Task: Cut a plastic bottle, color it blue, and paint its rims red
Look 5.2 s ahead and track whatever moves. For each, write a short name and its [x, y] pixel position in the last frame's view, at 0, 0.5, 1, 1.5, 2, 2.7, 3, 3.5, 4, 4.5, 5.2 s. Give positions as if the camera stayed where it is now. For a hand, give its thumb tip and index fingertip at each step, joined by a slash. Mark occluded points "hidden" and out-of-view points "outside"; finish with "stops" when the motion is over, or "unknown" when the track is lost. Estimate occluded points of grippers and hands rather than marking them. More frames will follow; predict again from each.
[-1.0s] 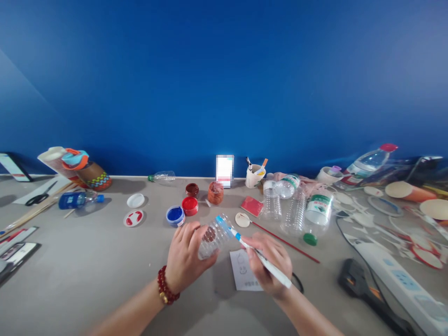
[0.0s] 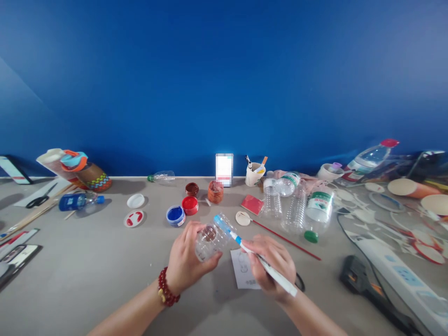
cut clear plastic bottle section with blue coloring: [212, 237] [213, 238] [212, 238] [212, 238] [214, 239] [211, 235] [224, 249] [249, 305] stops
white marker with blue tip: [266, 266] [265, 268] [265, 267] [266, 268] [264, 270] [290, 268] [274, 288] [257, 257] [257, 257] [260, 265] [263, 274]
left hand: [215, 250]/[208, 230] [216, 251]/[207, 230] [215, 250]/[207, 230] [215, 249]/[207, 233] [216, 251]/[208, 234] [205, 244]/[210, 238] [220, 263]/[221, 249] outside/[242, 284] stops
right hand: [255, 252]/[243, 249] [254, 252]/[242, 251] [255, 252]/[242, 249] [255, 252]/[242, 251] [254, 253]/[241, 252] [275, 260]/[267, 259] [263, 281]/[257, 279] [250, 255]/[247, 257] [250, 255]/[246, 256] [255, 266]/[246, 270] [266, 278]/[254, 280]

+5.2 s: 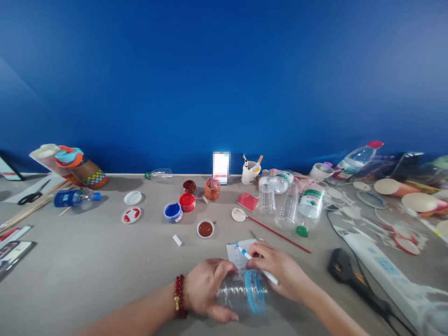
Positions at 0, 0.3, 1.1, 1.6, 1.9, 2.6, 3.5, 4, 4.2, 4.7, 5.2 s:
cut clear plastic bottle section with blue coloring: [243, 292] [242, 292] [207, 228] [211, 230] [212, 232] [213, 232] [214, 236] stops
white marker with blue tip: [257, 265] [260, 259] [249, 252] [252, 255] [250, 253] [255, 251] [255, 253] [259, 253] stops
left hand: [240, 332]/[238, 277] [241, 332]/[237, 277] [208, 238]/[205, 230] [213, 243]/[209, 233] [212, 244]/[210, 235] [212, 244]/[211, 236] [210, 243]/[214, 237] [206, 241]/[215, 238] [205, 239]/[216, 238] [205, 241]/[218, 240] [203, 238]/[217, 241]
right hand: [260, 269]/[249, 271] [255, 257]/[250, 256] [238, 247]/[236, 243] [241, 244]/[237, 242] [240, 244]/[235, 243] [245, 243]/[239, 242] [245, 243]/[241, 243] [248, 243]/[244, 244] [249, 244]/[246, 245] [248, 243]/[244, 242] [250, 243]/[247, 244]

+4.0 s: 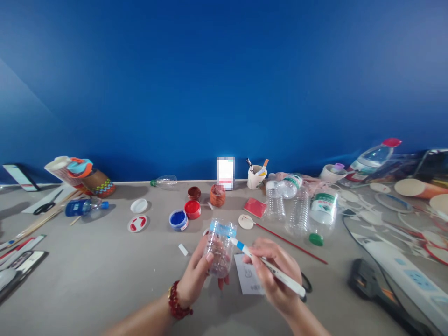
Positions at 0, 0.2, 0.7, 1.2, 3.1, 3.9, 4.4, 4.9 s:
cut clear plastic bottle section with blue coloring: [221, 247] [221, 249] [221, 250] [219, 249] [223, 250] [232, 251] [235, 243] [236, 245]
white marker with blue tip: [268, 266] [269, 266] [269, 264] [271, 265] [247, 255] [258, 253] [255, 252] [261, 260]
right hand: [256, 255]/[251, 256] [258, 256]/[254, 257] [256, 254]/[252, 254] [259, 255]/[255, 256] [236, 262]/[236, 240] [249, 248]/[241, 239] [239, 253]/[242, 232] [248, 245]/[241, 228]

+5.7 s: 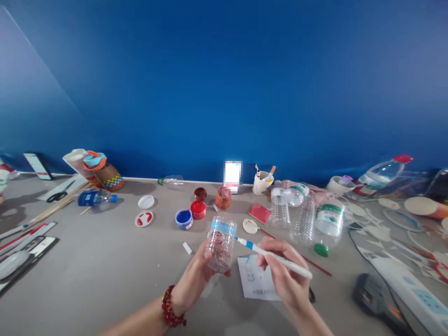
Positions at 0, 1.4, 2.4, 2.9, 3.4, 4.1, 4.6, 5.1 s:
white marker with blue tip: [273, 258] [267, 262] [266, 265] [267, 257] [268, 260] [268, 257] [265, 273] [268, 259]
left hand: [210, 249]/[223, 239] [212, 250]/[227, 246] [211, 249]/[227, 254] stops
right hand: [265, 253]/[261, 250] [260, 257]/[255, 259] [259, 259]/[254, 263] [260, 255]/[255, 255] [261, 257]/[256, 258] [262, 258]/[257, 257] [258, 265]/[254, 267] [262, 259]/[256, 259]

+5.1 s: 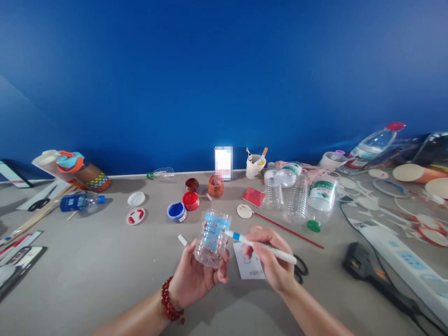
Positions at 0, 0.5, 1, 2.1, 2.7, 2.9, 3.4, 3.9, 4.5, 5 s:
white marker with blue tip: [261, 246] [260, 251] [257, 260] [257, 259] [257, 260] [261, 245] [262, 251] [257, 264] [263, 250] [258, 266]
left hand: [201, 238]/[223, 244] [201, 237]/[223, 244] [200, 237]/[223, 242] [198, 237]/[222, 243] [198, 237]/[222, 243] [198, 239]/[220, 245] [202, 246]/[214, 236] [203, 247]/[214, 236] [205, 249]/[213, 238] [206, 250]/[213, 239]
right hand: [255, 247]/[249, 247] [254, 250]/[248, 251] [252, 253]/[246, 256] [251, 253]/[245, 254] [250, 254]/[245, 257] [254, 246]/[248, 245] [253, 248]/[248, 248] [250, 256]/[245, 259] [253, 248]/[248, 248] [249, 257]/[244, 261]

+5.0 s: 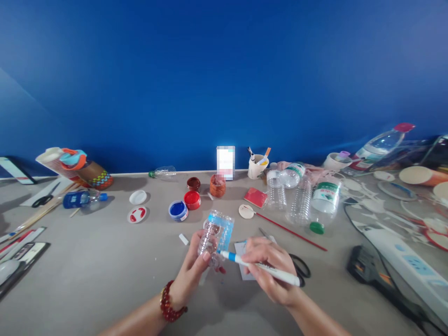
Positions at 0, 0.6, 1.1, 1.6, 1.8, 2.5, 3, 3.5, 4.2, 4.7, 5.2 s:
white marker with blue tip: [260, 267] [265, 254] [257, 267] [266, 251] [256, 269] [257, 272] [264, 257] [255, 274] [257, 274] [265, 260] [257, 275]
right hand: [250, 258]/[245, 262] [255, 250]/[249, 251] [250, 259]/[245, 262] [255, 250]/[249, 250] [250, 260]/[244, 264] [250, 261]/[244, 266] [254, 252]/[245, 252] [249, 263]/[242, 267] [251, 262]/[243, 266] [253, 254]/[245, 254] [251, 262]/[241, 264]

